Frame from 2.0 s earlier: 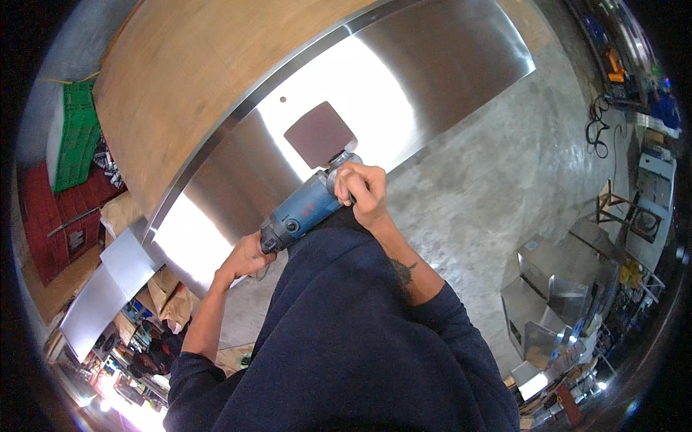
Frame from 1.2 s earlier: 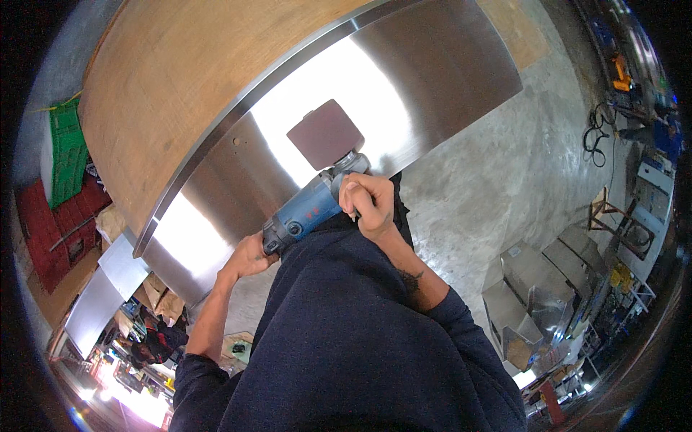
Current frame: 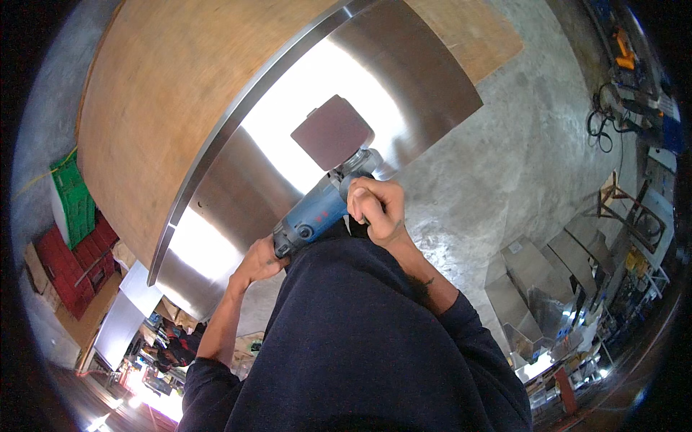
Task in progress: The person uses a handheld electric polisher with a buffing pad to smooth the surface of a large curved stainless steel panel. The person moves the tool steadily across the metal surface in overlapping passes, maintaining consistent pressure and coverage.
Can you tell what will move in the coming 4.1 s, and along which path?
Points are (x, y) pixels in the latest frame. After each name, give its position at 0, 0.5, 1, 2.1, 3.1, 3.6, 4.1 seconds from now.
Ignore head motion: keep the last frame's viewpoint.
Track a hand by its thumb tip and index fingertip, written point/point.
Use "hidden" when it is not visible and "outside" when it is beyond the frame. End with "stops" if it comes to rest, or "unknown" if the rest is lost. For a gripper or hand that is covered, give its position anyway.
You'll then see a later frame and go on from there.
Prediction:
blue electric polisher with maroon buffing drum: (327, 199) (363, 169) (409, 133) (434, 115) (373, 169) (350, 191) (316, 218)
left hand: (285, 261)/(282, 246) (313, 241)/(308, 222) (354, 204)/(343, 190) (375, 182)/(366, 171) (333, 223)/(325, 209) (318, 235)/(311, 222) (293, 249)/(290, 237)
right hand: (360, 189)/(363, 215) (420, 149)/(418, 179) (483, 104)/(478, 132) (512, 81)/(505, 109) (450, 142)/(445, 170) (416, 171)/(413, 195) (354, 212)/(355, 230)

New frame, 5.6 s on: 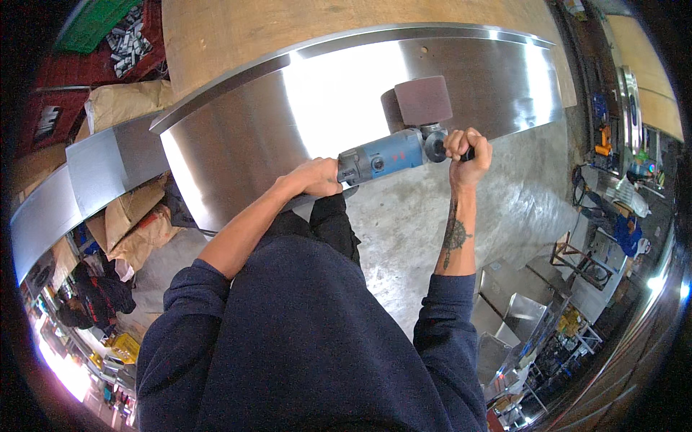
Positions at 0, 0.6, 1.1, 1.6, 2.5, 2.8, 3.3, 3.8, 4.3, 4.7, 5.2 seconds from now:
blue electric polisher with maroon buffing drum: (402, 149) (357, 162) (325, 176) (294, 186) (221, 226) (204, 228) (177, 242) (163, 217) (171, 218) (173, 213) (180, 207)
left hand: (338, 189)/(330, 180) (300, 200)/(297, 190) (276, 213)/(271, 203) (253, 218)/(248, 209) (201, 251)/(197, 239) (184, 254)/(180, 243) (160, 267)/(158, 254) (149, 245)/(146, 233) (153, 246)/(150, 235) (155, 244)/(152, 232) (156, 238)/(153, 225)
right hand: (474, 133)/(465, 152) (429, 148)/(417, 168) (390, 161)/(380, 180) (348, 171)/(341, 193) (233, 225)/(236, 245) (198, 235)/(205, 251) (158, 266)/(167, 270) (140, 231)/(151, 237) (150, 232)/(157, 238) (154, 227)/(162, 231) (167, 209)/(176, 219)

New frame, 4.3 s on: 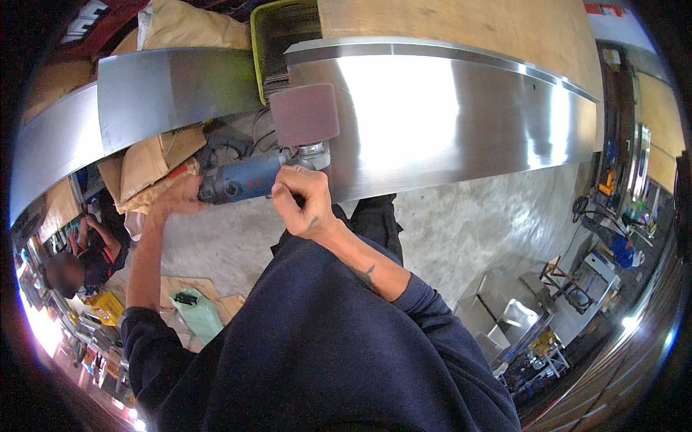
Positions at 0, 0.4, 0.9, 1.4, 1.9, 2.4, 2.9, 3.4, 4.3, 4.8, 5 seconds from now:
blue electric polisher with maroon buffing drum: (265, 173) (272, 168) (296, 162) (334, 148) (386, 140) (432, 137) (469, 134) (494, 137) (518, 137) (529, 138) (532, 138)
left hand: (205, 204)/(201, 190) (211, 202)/(206, 186) (224, 196)/(220, 178) (250, 184)/(244, 169) (289, 171)/(286, 160) (344, 162)/(338, 151) (391, 154)/(383, 142) (423, 151)/(417, 140) (460, 157)/(455, 147) (479, 156)/(473, 147) (483, 155)/(478, 146)
right hand: (277, 187)/(285, 196) (291, 181)/(300, 188) (336, 162)/(340, 176) (392, 147)/(388, 161) (452, 138)/(444, 152) (492, 134)/(483, 145) (521, 133)/(514, 147) (538, 137)/(532, 150) (556, 144)/(554, 156) (565, 145)/(563, 157) (568, 146)/(566, 157)

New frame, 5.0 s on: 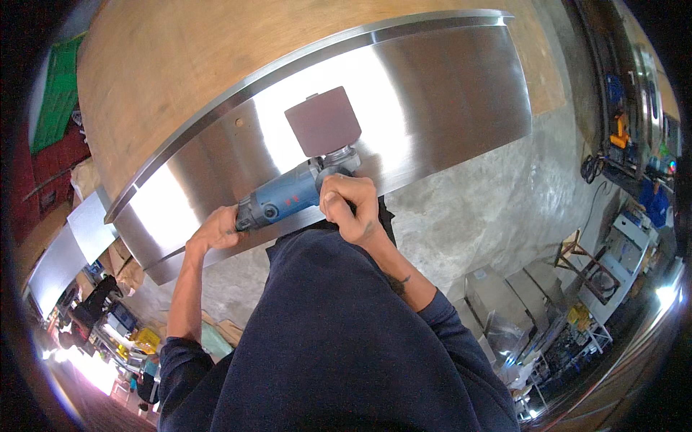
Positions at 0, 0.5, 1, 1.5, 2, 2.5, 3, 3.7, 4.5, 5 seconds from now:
blue electric polisher with maroon buffing drum: (299, 187) (336, 172) (378, 153) (405, 142) (449, 125) (488, 115) (515, 110) (514, 108) (486, 118) (451, 129)
left hand: (238, 234)/(239, 222) (262, 222)/(265, 209) (297, 204)/(295, 193) (316, 194)/(315, 182) (364, 174)/(355, 160) (411, 158)/(396, 146) (443, 147)/(431, 134) (445, 142)/(433, 135) (415, 157)/(404, 147) (380, 168)/(367, 160)
right hand: (329, 193)/(338, 213) (381, 176)/(384, 195) (432, 152)/(430, 167) (466, 136)/(465, 154) (512, 121)/(509, 143) (547, 114)/(542, 131) (574, 113)/(568, 125) (573, 109)/(565, 122) (551, 116)/(542, 131) (528, 122)/(516, 141)

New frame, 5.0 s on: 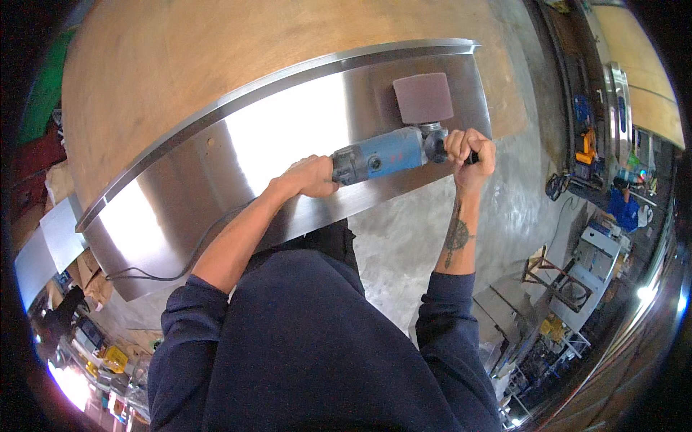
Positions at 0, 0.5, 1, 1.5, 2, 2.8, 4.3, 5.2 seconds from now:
blue electric polisher with maroon buffing drum: (401, 149) (378, 155) (389, 166) (394, 175) (396, 177) (391, 178) (301, 214) (244, 239)
left hand: (334, 188)/(322, 181) (318, 195)/(303, 190) (318, 202)/(311, 198) (327, 201)/(319, 201) (325, 203)/(315, 201) (316, 210)/(303, 210) (253, 237)/(245, 235) (215, 252)/(208, 251)
right hand: (475, 137)/(464, 156) (456, 141)/(447, 160) (465, 149)/(455, 168) (472, 150)/(462, 170) (475, 153)/(463, 174) (474, 152)/(464, 173) (385, 190)/(376, 212) (294, 229)/(295, 247)

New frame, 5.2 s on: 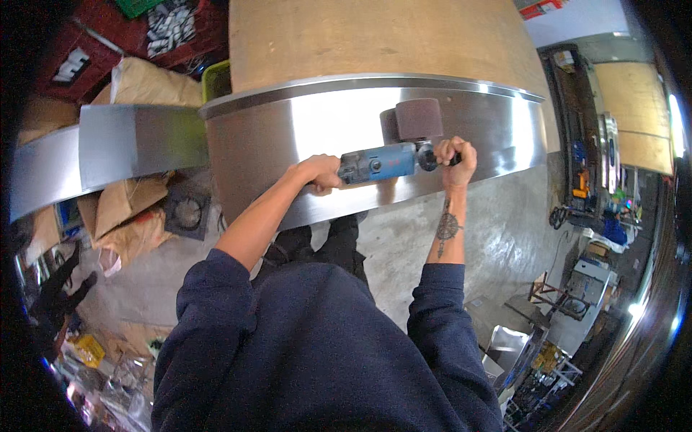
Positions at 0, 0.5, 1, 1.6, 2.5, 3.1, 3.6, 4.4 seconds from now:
blue electric polisher with maroon buffing drum: (397, 160) (366, 165) (325, 178) (279, 190) (208, 215) (216, 251) (247, 238) (182, 204)
left hand: (333, 186)/(324, 186) (306, 195)/(293, 195) (263, 209)/(258, 201) (227, 221)/(227, 208) (168, 247)/(164, 235) (175, 285)/(175, 270) (201, 286)/(199, 271) (140, 246)/(145, 230)
right hand: (459, 141)/(452, 157) (427, 143)/(421, 159) (377, 156)/(370, 174) (315, 168)/(310, 190) (209, 210)/(212, 228) (205, 287)/(218, 286) (254, 287)/(273, 278) (172, 240)/(180, 233)

